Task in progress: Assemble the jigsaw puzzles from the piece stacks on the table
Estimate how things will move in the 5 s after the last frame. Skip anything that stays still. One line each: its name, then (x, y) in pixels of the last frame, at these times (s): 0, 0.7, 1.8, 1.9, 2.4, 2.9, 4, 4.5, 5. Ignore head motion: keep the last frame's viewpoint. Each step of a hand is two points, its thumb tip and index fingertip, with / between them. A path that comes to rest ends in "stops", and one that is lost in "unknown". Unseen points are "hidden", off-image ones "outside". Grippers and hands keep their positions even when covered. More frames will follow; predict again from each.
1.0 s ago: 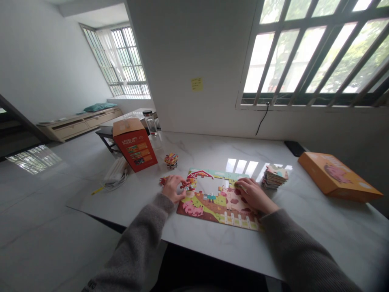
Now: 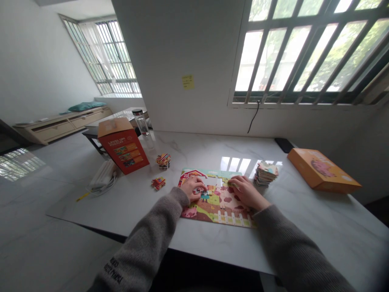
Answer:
red and orange puzzle piece: (158, 183) (158, 183) (159, 182) (161, 180) (203, 189) (205, 194) (201, 190) (191, 187) (192, 186)
left hand: (200, 193)/(206, 190) (202, 193)/(206, 191) (161, 185)/(159, 180) (163, 184)/(161, 179) (202, 200)/(199, 191) (201, 193)/(202, 193) (178, 186)/(182, 186) (181, 190)/(185, 191) (182, 190)/(186, 190)
right hand: (233, 186)/(227, 184) (216, 202)/(206, 200) (214, 205)/(207, 202) (215, 205)/(207, 202) (212, 194)/(208, 183) (211, 192)/(213, 192) (208, 202)/(203, 194) (197, 193)/(191, 188) (199, 187)/(194, 181)

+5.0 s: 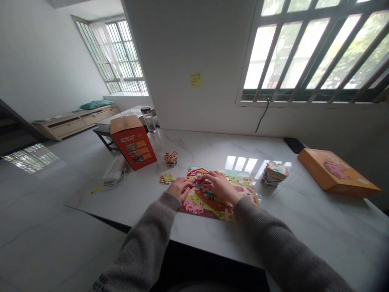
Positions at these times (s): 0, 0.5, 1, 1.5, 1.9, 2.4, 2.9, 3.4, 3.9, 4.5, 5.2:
yellow-green puzzle piece: (166, 178) (166, 178) (166, 178) (166, 178) (166, 178) (166, 178) (168, 179) (169, 180) (177, 179) (212, 184) (213, 192)
left hand: (189, 188)/(193, 187) (189, 188)/(193, 188) (189, 188)/(192, 188) (191, 189)/(195, 185) (192, 192)/(197, 188) (174, 179)/(177, 175) (169, 182)/(166, 176) (169, 183)/(167, 178) (179, 182)/(174, 177) (203, 195)/(207, 183) (209, 199)/(207, 194)
right hand: (206, 185)/(201, 179) (205, 182)/(202, 177) (206, 186)/(202, 180) (205, 190)/(200, 186) (208, 190)/(200, 188) (206, 198)/(201, 186) (206, 198)/(201, 186) (206, 197)/(200, 187) (206, 197)/(201, 186) (213, 183)/(211, 178) (217, 201)/(215, 196)

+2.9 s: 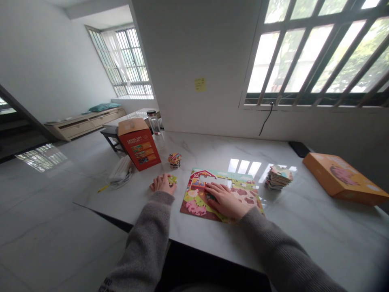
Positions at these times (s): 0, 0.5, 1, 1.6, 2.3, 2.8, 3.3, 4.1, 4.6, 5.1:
yellow-green puzzle piece: (171, 180) (172, 181) (181, 180) (214, 186) (216, 194) (228, 181) (226, 182) (232, 182) (228, 182) (226, 182)
left hand: (172, 183)/(170, 178) (172, 184)/(171, 179) (182, 183)/(178, 178) (206, 197)/(210, 185) (212, 201)/(210, 196) (209, 199)/(211, 195) (215, 199)/(219, 194) (227, 188)/(231, 186) (222, 188)/(226, 184) (172, 183)/(167, 174)
right hand: (209, 200)/(204, 188) (209, 199)/(203, 189) (209, 199)/(204, 188) (215, 185)/(214, 180) (220, 203)/(217, 198) (232, 186)/(230, 180) (232, 186)/(228, 184) (240, 181)/(234, 182) (237, 186)/(233, 187) (236, 187)/(232, 186)

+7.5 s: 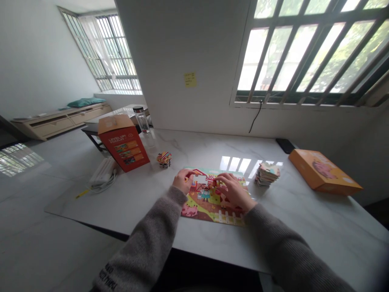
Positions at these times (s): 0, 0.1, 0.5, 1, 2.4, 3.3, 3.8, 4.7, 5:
barn window puzzle piece: (164, 157) (164, 157) (164, 157) (164, 157) (164, 157) (164, 156) (168, 156) (208, 179) (205, 183)
left hand: (191, 175)/(195, 174) (194, 179)/(199, 178) (199, 186)/(204, 179) (201, 189)/(207, 182) (204, 193)/(210, 188) (165, 160)/(163, 159) (169, 163)/(166, 158) (204, 188)/(206, 176) (204, 183)/(203, 183)
right hand: (218, 186)/(214, 181) (216, 185)/(213, 181) (212, 182)/(209, 180) (216, 184)/(210, 182) (212, 188)/(206, 184) (212, 188)/(207, 184) (211, 188)/(207, 184) (211, 177)/(210, 182) (209, 183)/(212, 187)

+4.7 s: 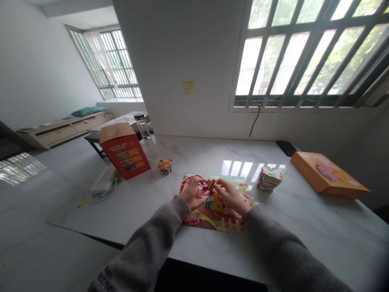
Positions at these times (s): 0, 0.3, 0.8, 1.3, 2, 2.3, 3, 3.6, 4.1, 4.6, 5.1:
farm jigsaw puzzle: (216, 203) (216, 203) (216, 203) (216, 203) (216, 203) (216, 203) (216, 203) (215, 202) (212, 187) (206, 166) (206, 166)
farmer face puzzle piece: (207, 194) (207, 194) (207, 194) (207, 194) (207, 194) (207, 194) (207, 194) (207, 193) (205, 181) (201, 162) (201, 162)
red and orange puzzle piece: hidden hidden hidden hidden hidden hidden hidden (196, 192) (195, 180) (192, 162) (193, 161)
yellow-green puzzle piece: hidden hidden hidden hidden hidden hidden hidden (218, 186) (215, 174) (208, 158) (209, 158)
red and green barn puzzle piece: (206, 186) (206, 186) (206, 186) (206, 186) (206, 186) (206, 186) (206, 186) (207, 186) (205, 174) (201, 158) (201, 157)
barn window puzzle piece: (210, 186) (206, 190) (203, 182) (198, 186) (194, 184) (195, 185) (197, 188) (195, 186) (195, 175) (192, 159) (192, 159)
left hand: (206, 195)/(207, 182) (205, 189)/(204, 190) (202, 184)/(199, 189) (183, 182)/(189, 183) (187, 185)/(192, 184) (189, 189)/(195, 186) (196, 197)/(198, 187) (181, 223)/(187, 214) (183, 202)/(190, 202) (191, 177)/(193, 177) (196, 188)/(195, 180)
right hand: (213, 184)/(212, 189) (210, 190)/(213, 194) (210, 193)/(207, 185) (211, 193)/(205, 188) (202, 188)/(198, 186) (202, 188)/(198, 187) (218, 220)/(210, 209) (253, 236)/(238, 225) (244, 213)/(230, 206) (227, 181)/(222, 179) (224, 190)/(220, 183)

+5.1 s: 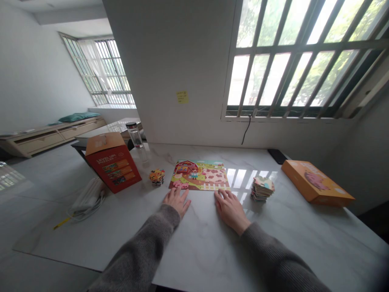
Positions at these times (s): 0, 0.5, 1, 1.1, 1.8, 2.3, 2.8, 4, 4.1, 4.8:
farm jigsaw puzzle: (199, 176) (196, 164) (192, 156) stops
farmer face puzzle piece: (194, 172) (192, 161) (188, 154) (187, 153) (186, 150) (186, 151) (186, 151) hidden hidden hidden
red and orange puzzle piece: (185, 172) (184, 161) hidden hidden hidden hidden hidden hidden hidden hidden
yellow-green puzzle piece: (202, 168) (198, 158) hidden hidden hidden hidden hidden hidden hidden hidden
red and green barn puzzle piece: (194, 168) (192, 158) hidden hidden hidden hidden hidden hidden hidden hidden
barn window puzzle piece: (185, 169) (184, 159) (182, 152) stops
stack of pastel puzzle pieces: (262, 189) (262, 189) (262, 189) (262, 189) (262, 189) (262, 189) (262, 189) (261, 189) (261, 189) (252, 184)
left hand: (189, 200)/(188, 191) (192, 182)/(186, 175) (191, 171)/(186, 165) (190, 170)/(186, 165) (189, 168)/(185, 162) (192, 171)/(190, 166) (194, 187)/(193, 178) (200, 199)/(202, 201) (200, 199)/(202, 201) (211, 191)/(213, 189)
right hand: (217, 202)/(214, 194) (205, 186)/(206, 178) (198, 174)/(199, 167) (197, 173)/(198, 165) (203, 169)/(205, 165) (201, 174)/(200, 168) (205, 188)/(202, 181) (259, 188)/(255, 179) (258, 188)/(256, 178) (248, 187)/(246, 173)

